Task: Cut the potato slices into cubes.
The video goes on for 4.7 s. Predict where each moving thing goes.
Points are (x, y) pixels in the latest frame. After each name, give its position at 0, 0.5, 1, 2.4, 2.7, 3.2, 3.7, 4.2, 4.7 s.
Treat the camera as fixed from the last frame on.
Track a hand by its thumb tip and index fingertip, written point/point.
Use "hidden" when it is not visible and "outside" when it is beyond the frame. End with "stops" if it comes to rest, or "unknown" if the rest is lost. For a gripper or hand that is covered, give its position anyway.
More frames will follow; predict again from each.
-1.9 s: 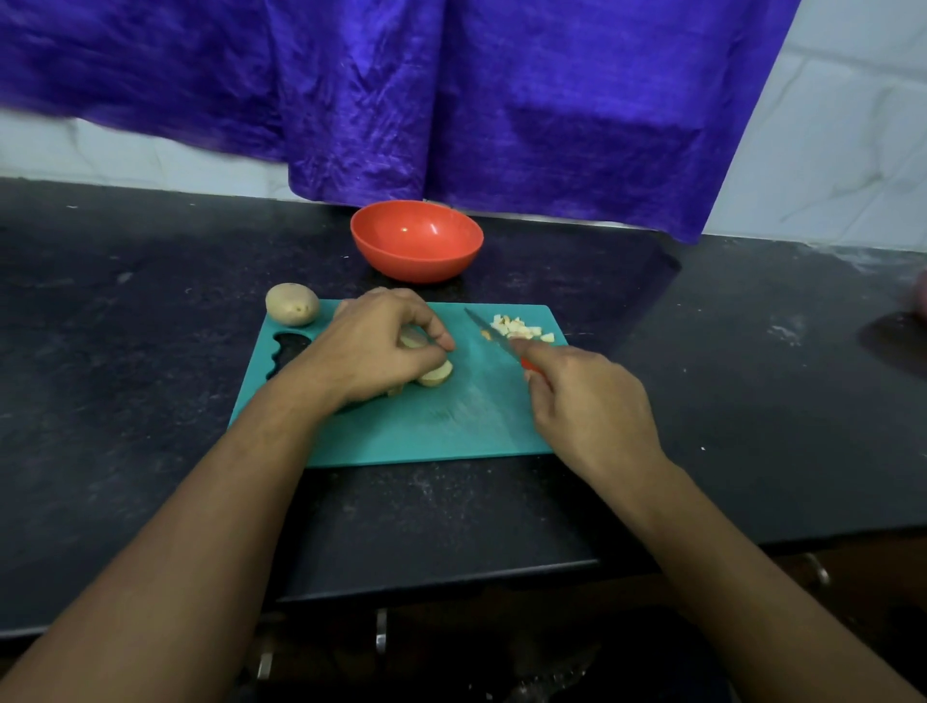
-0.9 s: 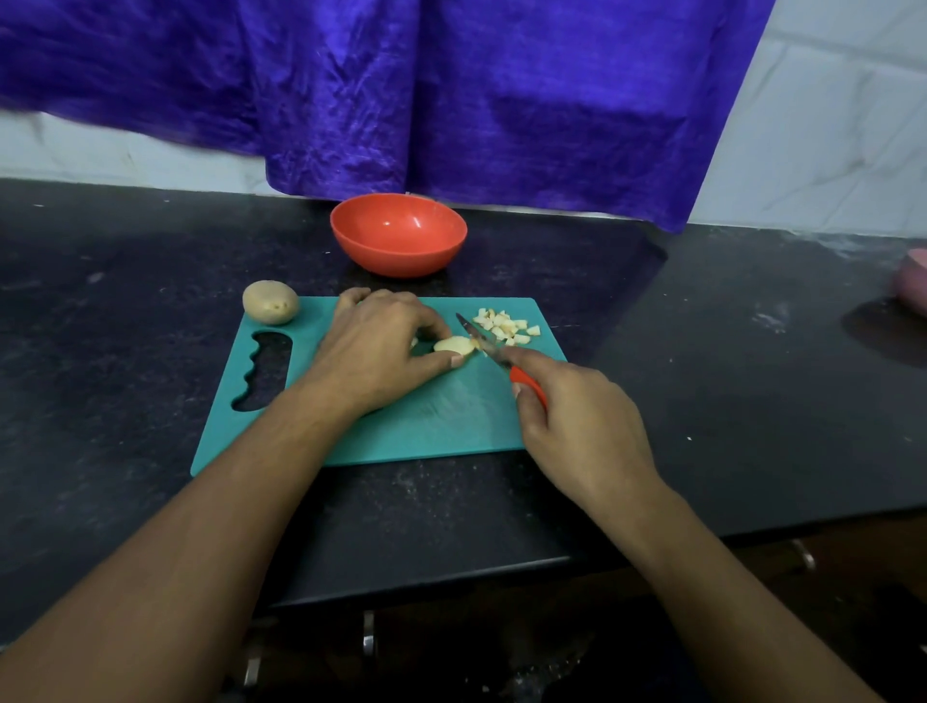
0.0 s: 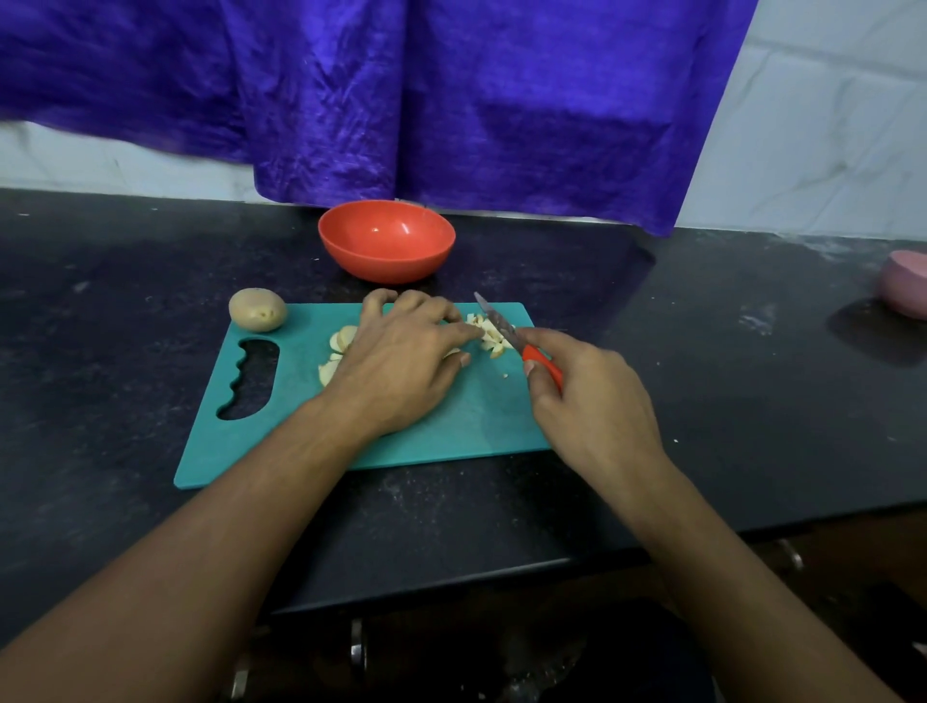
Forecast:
small knife with orange handle: (523, 348) (483, 368) (469, 361) (475, 378) (478, 360) (454, 363) (468, 369) (449, 367) (469, 366)
left hand: (468, 352)/(483, 326) (443, 352)/(427, 336) (450, 350)/(434, 334) (452, 352)/(434, 336) (451, 352)/(434, 335) (452, 352)/(432, 335) (443, 354)/(421, 338) stops
right hand: (535, 356)/(521, 322) (497, 379)/(479, 335) (484, 376)/(467, 330) (494, 397)/(471, 344) (493, 369)/(467, 327) (478, 395)/(454, 344) (480, 374)/(455, 331) (470, 390)/(445, 342) (483, 377)/(456, 336)

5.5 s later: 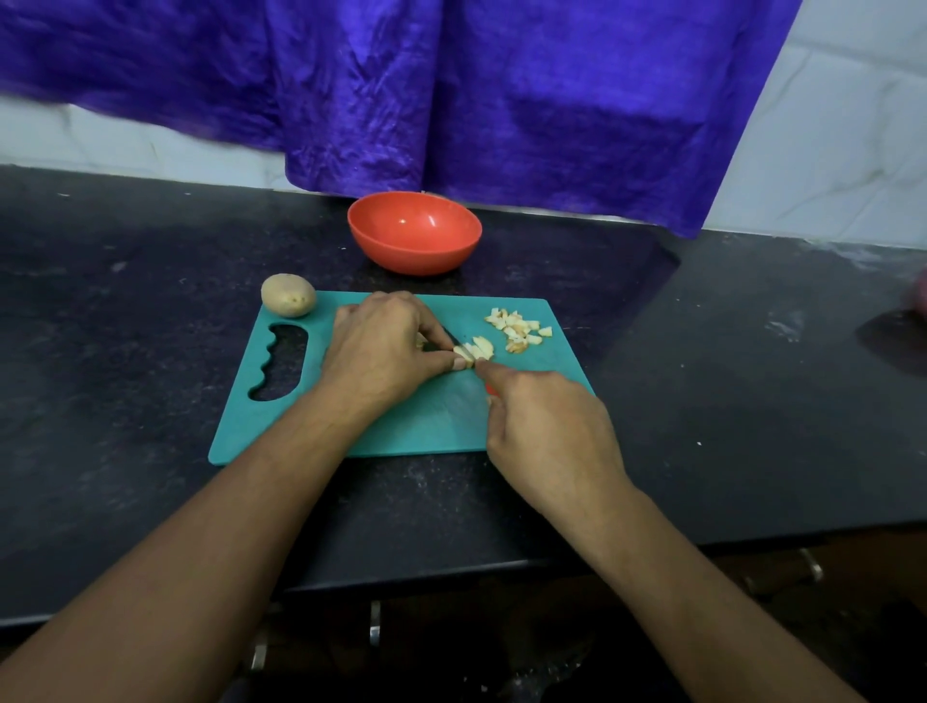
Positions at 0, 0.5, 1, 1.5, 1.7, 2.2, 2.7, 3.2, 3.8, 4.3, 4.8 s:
small knife with orange handle: (475, 362) (491, 383) (483, 368) (524, 356) (533, 361) (519, 366) (529, 370) (511, 367) (518, 385) (501, 383) (517, 377)
left hand: (465, 356)/(451, 348) (459, 349)/(448, 342) (462, 339)/(446, 324) (460, 338)/(450, 319) (461, 340)/(455, 328) (474, 357)/(460, 343) (451, 325)/(470, 318) (454, 348)/(465, 326) (473, 372)/(466, 336) (473, 371)/(467, 328) (486, 373)/(471, 327)
right hand: (497, 389)/(471, 339) (506, 390)/(484, 350) (498, 382)/(479, 339) (533, 364)/(521, 322) (543, 370)/(530, 332) (531, 376)/(514, 338) (539, 381)/(526, 346) (524, 376)/(505, 334) (526, 395)/(513, 352) (498, 395)/(493, 366) (522, 387)/(510, 361)

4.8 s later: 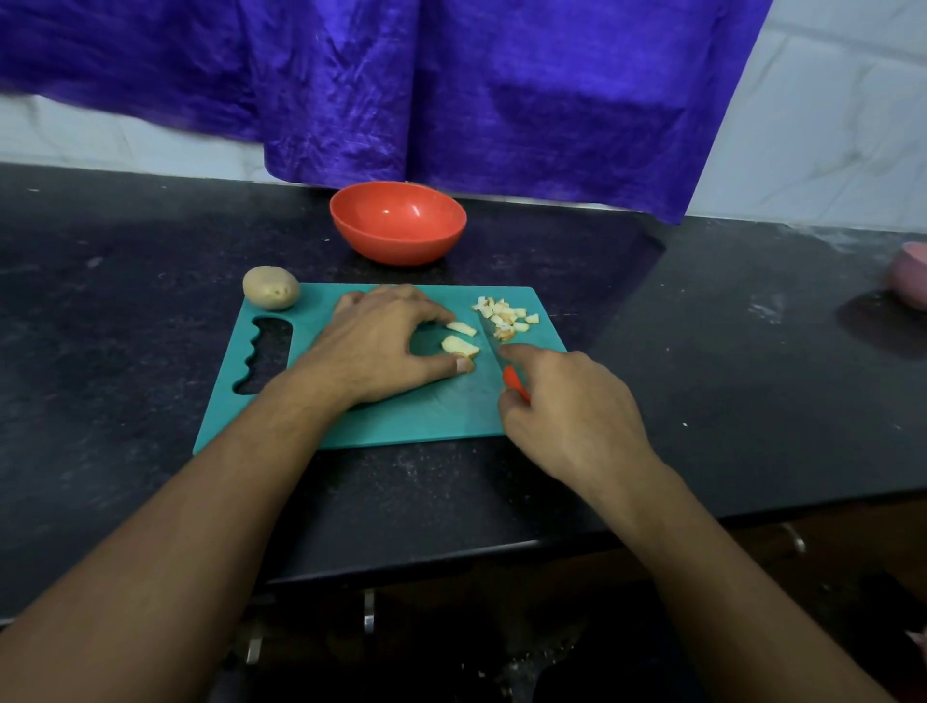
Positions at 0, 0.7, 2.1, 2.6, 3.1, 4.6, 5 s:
small knife with orange handle: (504, 364) (506, 366) (490, 353) (480, 351) (482, 355) (490, 372) (493, 343)
left hand: (473, 361)/(457, 316) (473, 345)/(452, 317) (469, 333)/(453, 317) (466, 330)/(450, 315) (466, 330)/(453, 316) (468, 329)/(451, 319) (454, 329)/(440, 312)
right hand: (509, 374)/(497, 348) (512, 378)/(500, 347) (498, 364)/(478, 321) (490, 363)/(471, 319) (494, 379)/(475, 326) (505, 386)/(478, 346) (503, 355)/(480, 312)

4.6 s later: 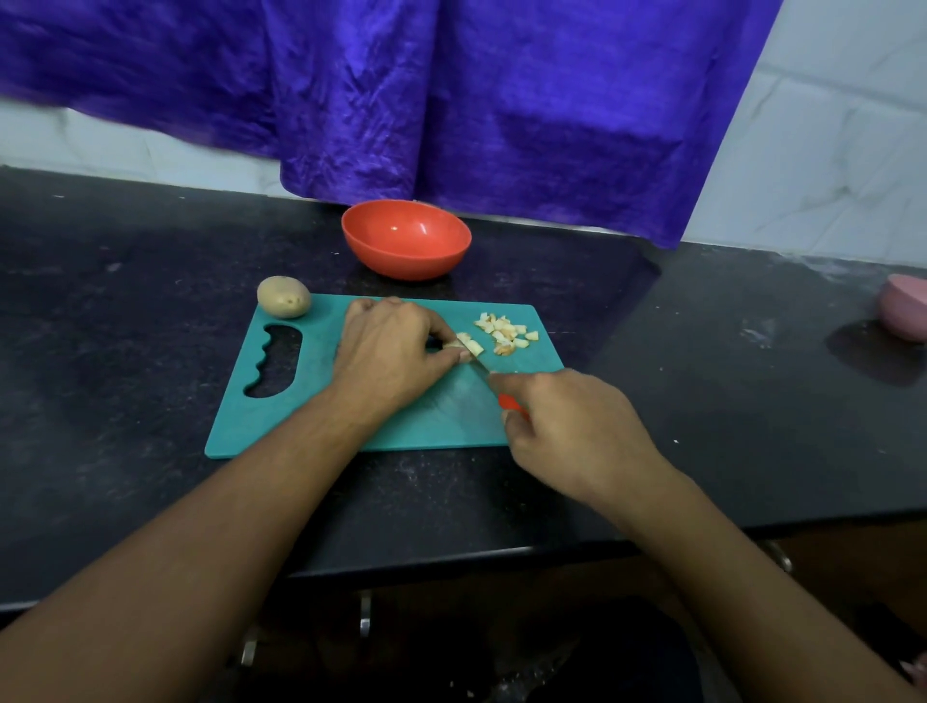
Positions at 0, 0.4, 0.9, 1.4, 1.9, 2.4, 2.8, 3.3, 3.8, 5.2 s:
small knife with orange handle: (491, 384) (494, 357) (465, 358) (466, 367) (505, 357) (473, 384) (502, 361) (517, 333) (489, 346) (440, 360)
small potato slices: (466, 346) (462, 347) (457, 347) (462, 347) (467, 347) (465, 345) (483, 329) hidden hidden hidden
left hand: (471, 343)/(454, 333) (457, 343)/(444, 326) (453, 342)/(447, 331) (450, 340)/(447, 333) (451, 336)/(446, 331) (420, 323)/(426, 322) (420, 325)/(430, 325) (404, 296)/(415, 298) (417, 338)/(417, 325) (382, 326)/(394, 317)
right hand: (504, 398)/(480, 359) (503, 368)/(483, 327) (472, 366)/(456, 328) (477, 379)/(457, 335) (514, 371)/(493, 332) (488, 389)/(461, 347) (515, 366)/(492, 328) (531, 349)/(512, 310) (506, 361)/(486, 322) (453, 372)/(430, 333)

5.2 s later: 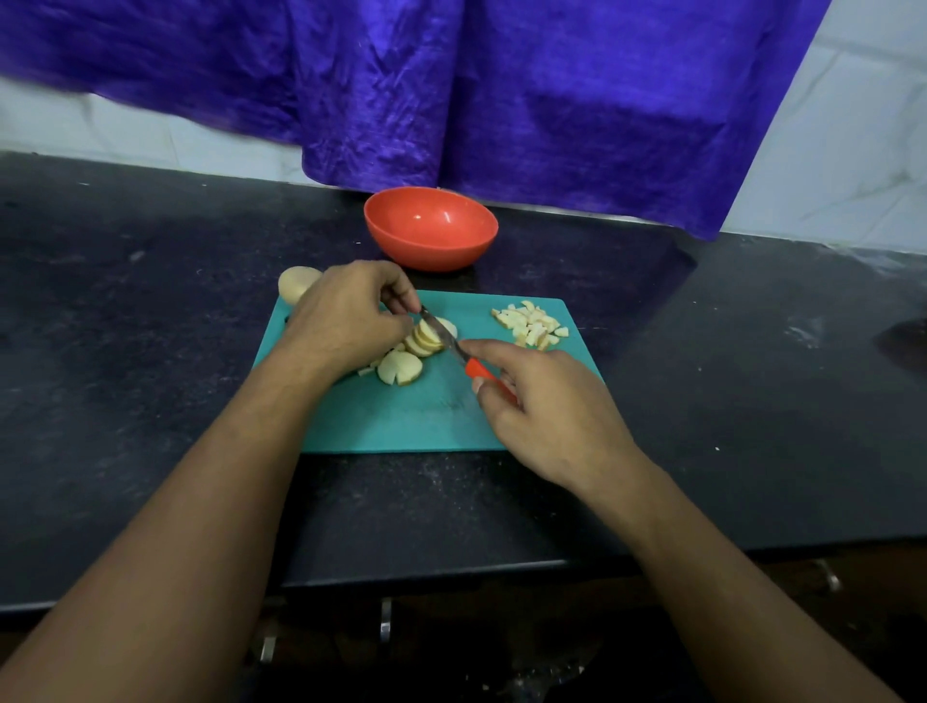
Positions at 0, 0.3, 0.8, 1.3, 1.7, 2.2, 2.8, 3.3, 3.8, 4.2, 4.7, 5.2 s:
small knife with orange handle: (466, 358) (492, 346) (511, 345) (525, 370) (519, 367) (528, 359) (515, 359) (498, 361) (495, 355) (492, 356) (513, 370) (486, 346)
stack of round potato slices: (436, 333) (443, 337) (469, 338) stops
left hand: (405, 320)/(418, 311) (420, 334)/(425, 322) (422, 326)/(450, 324) (451, 340)/(460, 322) (435, 332)/(454, 321) (451, 332)/(460, 309) (474, 340)/(469, 322) (470, 347)/(465, 326) stops
right hand: (480, 371)/(456, 328) (504, 360)/(488, 320) (523, 358)/(502, 319) (535, 380)/(513, 338) (530, 375)/(511, 331) (544, 370)/(525, 325) (527, 371)/(513, 329) (508, 376)/(496, 330) (507, 370)/(493, 324) (509, 375)/(491, 326) (523, 383)/(505, 338) (497, 364)/(481, 319)

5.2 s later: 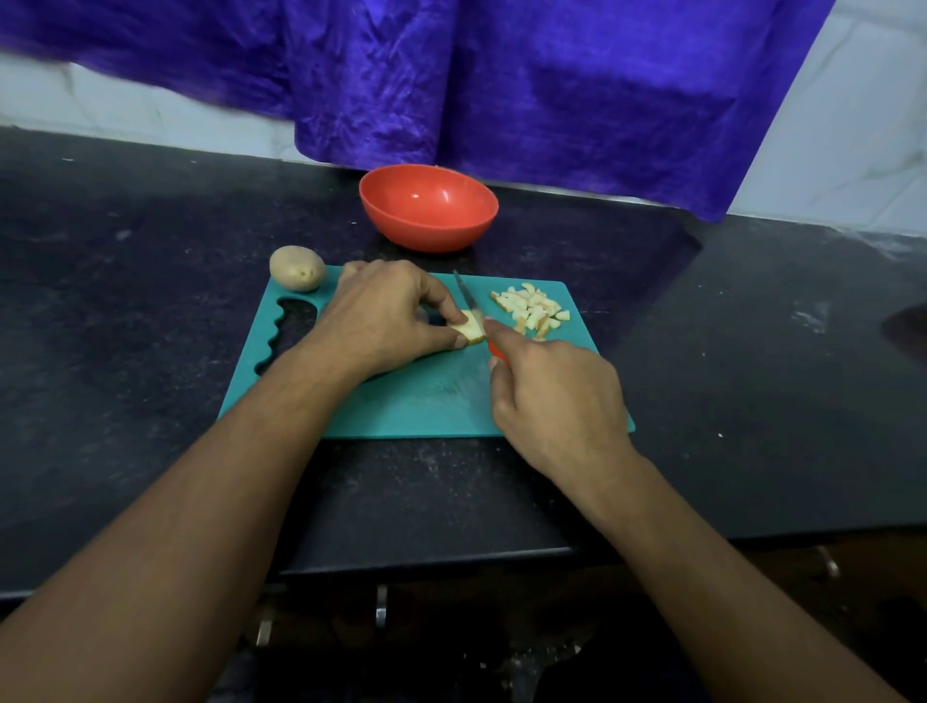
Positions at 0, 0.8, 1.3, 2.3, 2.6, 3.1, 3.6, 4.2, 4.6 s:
small knife with orange handle: (485, 329) (509, 338) (477, 331) (501, 343) (478, 331) (472, 339) (495, 348) (465, 337) (467, 349)
left hand: (471, 327)/(462, 311) (471, 329)/(464, 313) (472, 327)/(461, 320) (467, 328)/(457, 319) (463, 328)/(454, 320) (463, 327)/(454, 321) (463, 330)/(451, 324) stops
right hand: (496, 347)/(480, 302) (523, 350)/(501, 305) (489, 349)/(475, 300) (512, 355)/(493, 314) (489, 348)/(471, 300) (488, 361)/(466, 307) (504, 366)/(488, 317) (475, 356)/(461, 306) (483, 359)/(458, 312)

